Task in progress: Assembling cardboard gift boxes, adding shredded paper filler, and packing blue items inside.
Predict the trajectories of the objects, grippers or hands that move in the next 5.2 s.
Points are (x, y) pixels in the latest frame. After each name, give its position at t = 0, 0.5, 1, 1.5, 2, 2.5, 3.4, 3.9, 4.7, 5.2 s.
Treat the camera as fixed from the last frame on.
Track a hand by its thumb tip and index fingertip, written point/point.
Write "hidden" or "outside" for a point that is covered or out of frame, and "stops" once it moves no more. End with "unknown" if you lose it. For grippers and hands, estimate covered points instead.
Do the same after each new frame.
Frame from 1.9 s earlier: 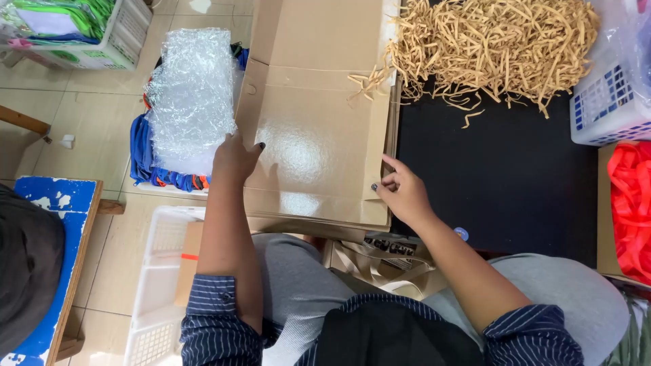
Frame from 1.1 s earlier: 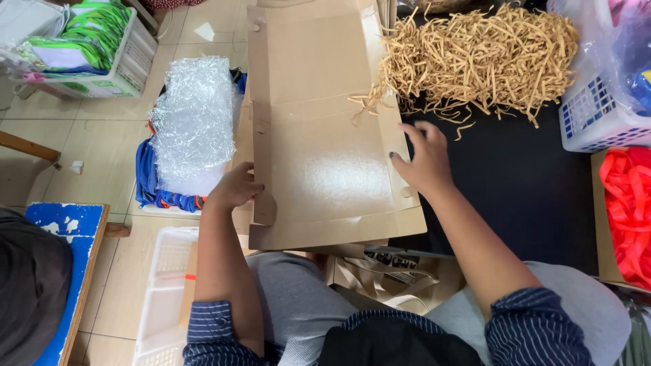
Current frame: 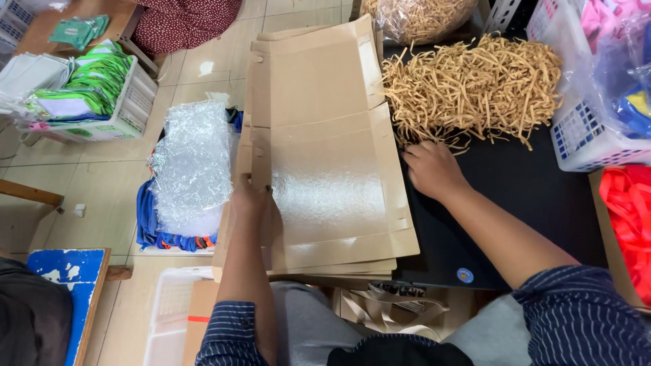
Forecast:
left hand: (264, 188)/(251, 177) (283, 189)/(254, 165) (406, 258)/(398, 200) (382, 250)/(384, 236) (361, 238)/(359, 231) (369, 227)/(367, 224) (370, 218)/(372, 220) (371, 217)/(373, 219) (370, 212)/(374, 215) (370, 218)/(373, 219)
right hand: (409, 163)/(404, 157) (397, 213)/(408, 192) (402, 215)/(407, 198) (399, 216)/(397, 209) (396, 222)/(395, 212) (390, 221)/(390, 209) (384, 221)/(388, 211) stops

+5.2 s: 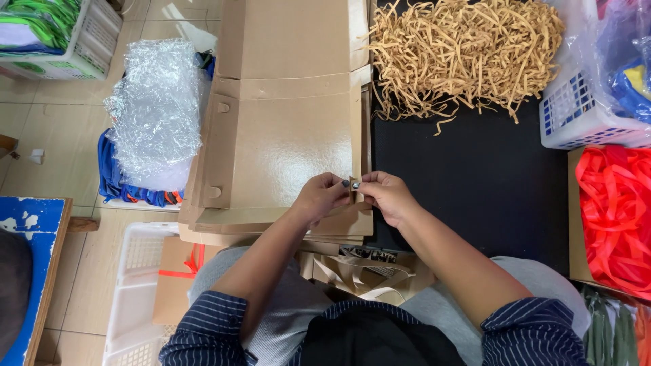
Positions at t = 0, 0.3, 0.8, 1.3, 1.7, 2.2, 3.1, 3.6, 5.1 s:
left hand: (344, 186)/(347, 187) (346, 184)/(346, 180) (346, 186)/(350, 179) (340, 215)/(347, 171) (230, 205)/(229, 188) (220, 200)/(218, 188) (217, 185)/(216, 168) (209, 193)/(224, 175) (235, 182)/(236, 172)
right hand: (357, 189)/(361, 180) (360, 186)/(362, 181) (356, 184)/(357, 183) (355, 185)/(362, 175) (365, 185)/(366, 174) (364, 184)/(365, 173) (349, 180)/(342, 148) (218, 184)/(229, 186) (238, 178)/(244, 174)

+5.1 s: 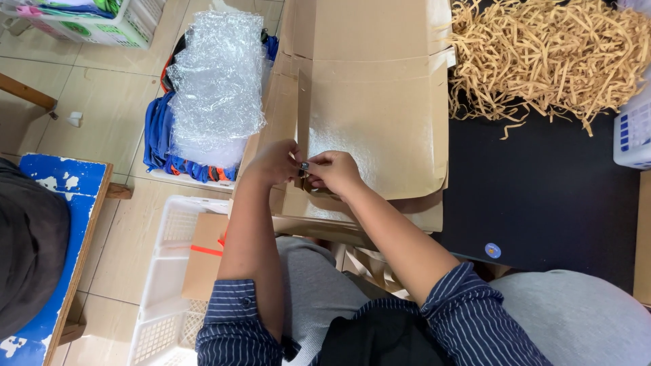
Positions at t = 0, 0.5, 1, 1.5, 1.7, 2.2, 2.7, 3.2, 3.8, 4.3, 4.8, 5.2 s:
brown cardboard gift box: (370, 85) (371, 87) (364, 84) (361, 85) (362, 87) (361, 93) (362, 84) (361, 89) (362, 86) (359, 88) (355, 82) (354, 80)
left hand: (299, 171)/(299, 161) (301, 174)/(296, 164) (286, 170)/(273, 155) (336, 142)/(307, 106) (404, 171)/(377, 135) (432, 183)/(402, 153) (432, 183)/(402, 151) (399, 177)/(385, 154) (403, 182)/(388, 152) (401, 183)/(388, 150) (401, 179)/(387, 145) (399, 184)/(387, 147)
right hand: (307, 168)/(310, 164) (308, 177)/(305, 166) (420, 126)/(436, 106) (408, 128)/(414, 119) (419, 100)/(421, 101) (417, 83)/(423, 85) (422, 87)/(421, 95) (422, 105)/(426, 97) (422, 88)/(443, 71) (417, 79)/(424, 74) (414, 48)/(417, 48) (401, 51)/(406, 44)

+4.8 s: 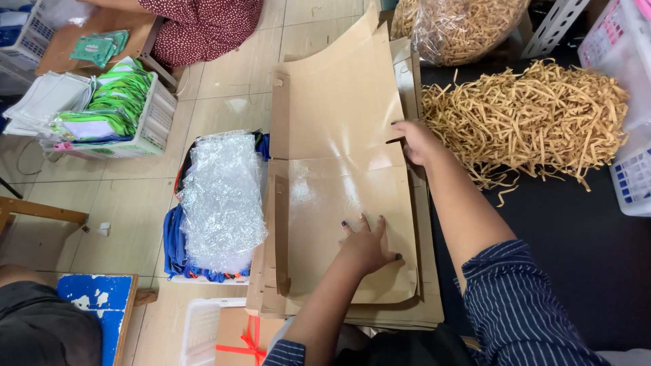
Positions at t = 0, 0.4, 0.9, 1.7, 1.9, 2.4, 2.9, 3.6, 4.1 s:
brown cardboard gift box: (341, 163) (340, 161) (350, 160) (353, 162) (343, 173) stops
right hand: (390, 126)/(394, 122) (378, 130)/(383, 120) (381, 135)/(390, 125) (406, 166)/(405, 145) (394, 181)/(390, 161) (398, 194)/(400, 172) (404, 196)/(410, 182) stops

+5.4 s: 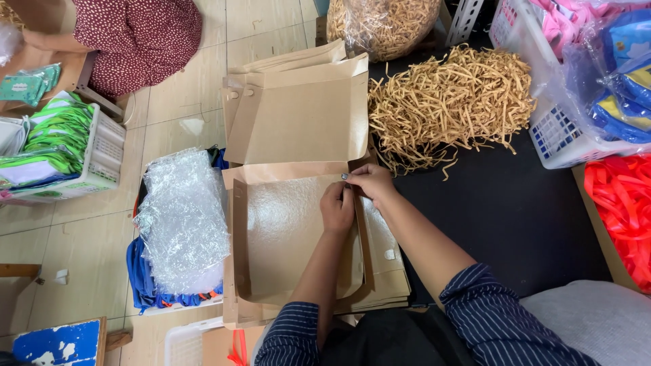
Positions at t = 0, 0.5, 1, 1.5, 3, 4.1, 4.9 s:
left hand: (345, 187)/(352, 188) (239, 206)/(222, 199) (239, 212)/(231, 204) (239, 219)/(239, 211) (244, 196)/(243, 192) stops
right hand: (344, 178)/(353, 176) (301, 173)/(300, 163) (235, 182)/(218, 174) (254, 181)/(257, 177) (249, 201)/(249, 196) (249, 196)/(249, 189) (245, 197)/(247, 188)

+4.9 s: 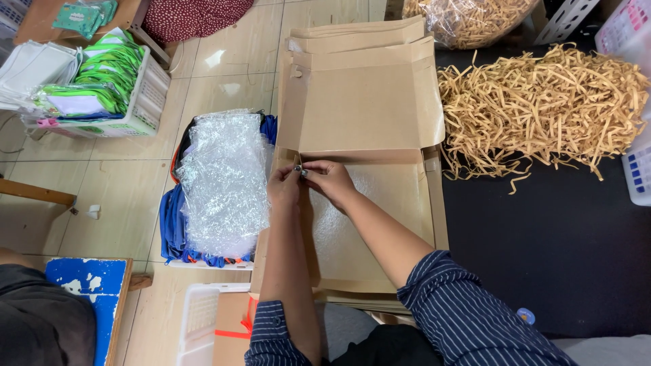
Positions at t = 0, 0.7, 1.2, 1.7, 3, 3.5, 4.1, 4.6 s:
right hand: (301, 173)/(303, 164) (307, 179)/(307, 174) (308, 177)/(308, 174) (306, 179)/(305, 175) (312, 172)/(303, 164) (307, 183)/(298, 170) (427, 120)/(439, 110) (437, 144)/(446, 123)

